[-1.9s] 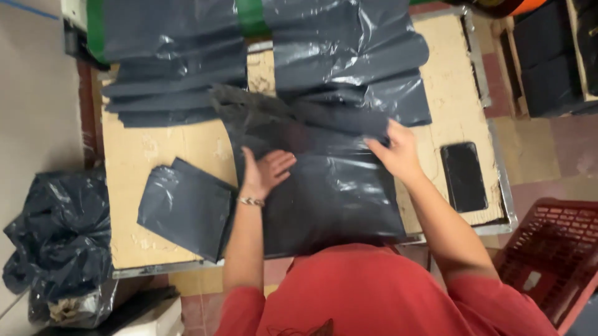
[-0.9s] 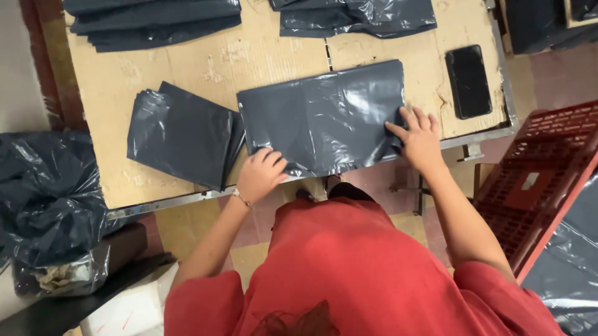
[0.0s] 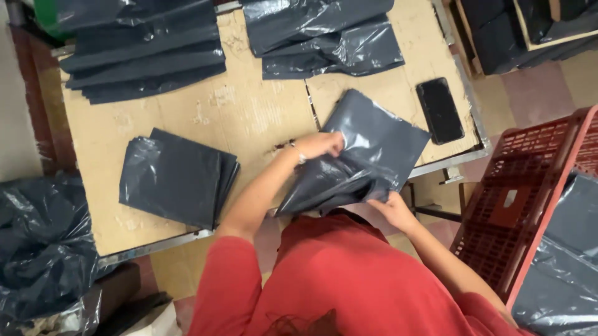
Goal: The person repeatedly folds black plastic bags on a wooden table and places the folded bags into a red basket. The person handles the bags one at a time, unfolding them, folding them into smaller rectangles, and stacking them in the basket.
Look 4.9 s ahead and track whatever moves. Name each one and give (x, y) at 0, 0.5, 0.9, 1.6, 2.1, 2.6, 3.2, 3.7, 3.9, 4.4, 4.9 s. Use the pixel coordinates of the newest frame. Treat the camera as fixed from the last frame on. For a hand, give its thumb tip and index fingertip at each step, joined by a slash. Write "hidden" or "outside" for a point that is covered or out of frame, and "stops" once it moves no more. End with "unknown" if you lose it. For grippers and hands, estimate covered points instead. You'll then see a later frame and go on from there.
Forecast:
black plastic bag: (360, 157) (374, 140) (385, 139) (319, 154) (288, 170) (188, 171) (179, 169) (191, 185) (212, 189) (475, 181) (552, 204)
folded black plastic bag: (178, 178) (178, 178) (178, 178) (185, 173) (197, 169) hidden hidden hidden hidden hidden hidden
left hand: (341, 137)/(345, 152) (337, 127)/(322, 126) (356, 132)/(349, 126) (127, 173)/(109, 173) (141, 155)/(133, 154) (131, 173)/(123, 168) (160, 166)/(130, 146) (171, 155)/(160, 144) (197, 161)/(187, 146) (227, 139)/(223, 121) (255, 157)/(256, 149)
right hand: (369, 200)/(367, 190) (396, 173)/(396, 171) (414, 131)/(418, 116) (346, 150)/(347, 143) (304, 168)/(307, 154) (207, 175)/(211, 163) (183, 227)/(167, 198) (201, 185)/(206, 151) (229, 172)/(231, 147) (477, 219)/(472, 223) (484, 123)/(501, 116)

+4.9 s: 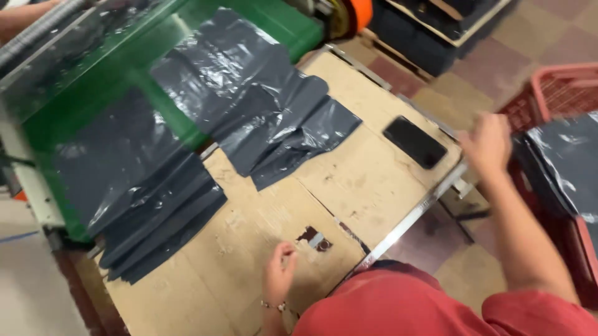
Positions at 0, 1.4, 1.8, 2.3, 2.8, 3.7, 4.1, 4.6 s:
black plastic bag: (252, 98) (258, 102) (308, 138) (304, 181) (344, 246) (310, 188) (306, 181) (308, 176)
left hand: (293, 254)/(291, 246) (355, 194)/(350, 185) (332, 205)/(341, 204) (266, 274)/(272, 268) outside (288, 258)/(274, 265) (294, 272)/(289, 276) (340, 185)/(317, 168)
right hand: (463, 132)/(473, 120) (283, 125)/(276, 126) (331, 115)/(327, 128) (384, 200)/(388, 203) (475, 210)/(467, 205) (330, 135)/(335, 132) (331, 123)/(334, 125) (308, 121)/(319, 101)

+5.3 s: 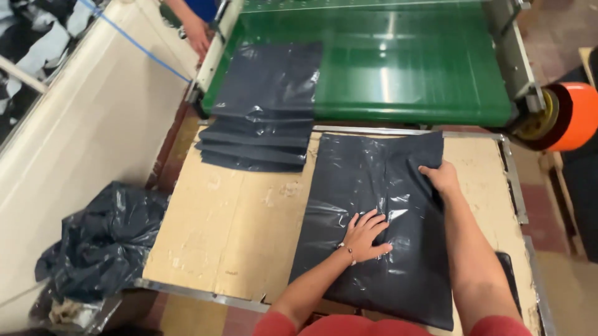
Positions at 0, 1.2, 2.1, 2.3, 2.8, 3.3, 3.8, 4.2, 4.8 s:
black plastic bag: (376, 224) (376, 262) (375, 261) (377, 258) (387, 288) (412, 287) (398, 271) (391, 263) (391, 263)
left hand: (392, 246)/(388, 223) (322, 229)/(315, 214) (314, 285)/(312, 280) (312, 297)/(309, 286) (359, 309)/(344, 304) (375, 255)/(371, 248) (273, 252)/(272, 242) (251, 250)/(254, 249) (265, 229)/(267, 229)
right hand: (415, 168)/(425, 167) (462, 320)/(452, 304) (423, 310)/(432, 313) (421, 308)/(430, 305) (350, 333)/(350, 322) (429, 330)/(421, 326) (354, 237)/(370, 225) (302, 162)/(307, 156) (282, 159)/(296, 156)

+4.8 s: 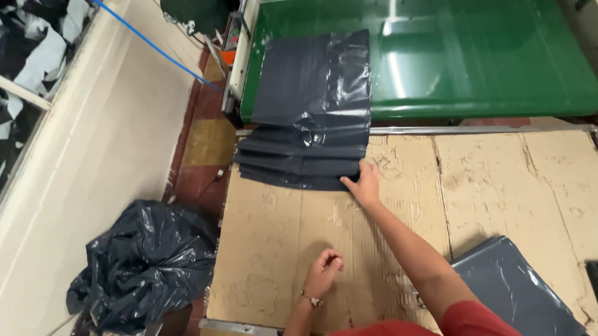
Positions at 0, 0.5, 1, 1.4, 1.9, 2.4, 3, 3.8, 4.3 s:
black plastic bag: (308, 112) (305, 117) (315, 201) (312, 226) (316, 292) (329, 333) (334, 228) (328, 252) (329, 274)
left hand: (338, 260)/(340, 260) (331, 269)/(333, 273) (299, 248)/(306, 252) (240, 275)/(248, 278) outside/(218, 321) (188, 327)/(213, 306) (272, 214)/(262, 209) (260, 209)/(294, 212) (272, 247)/(257, 233)
right hand: (342, 177)/(357, 171) (330, 185)/(344, 185) (390, 221)/(384, 220) (382, 281)/(392, 255) outside/(417, 328) outside/(481, 317) (390, 177)/(396, 173) (379, 221)/(380, 217) (403, 309)/(392, 301)

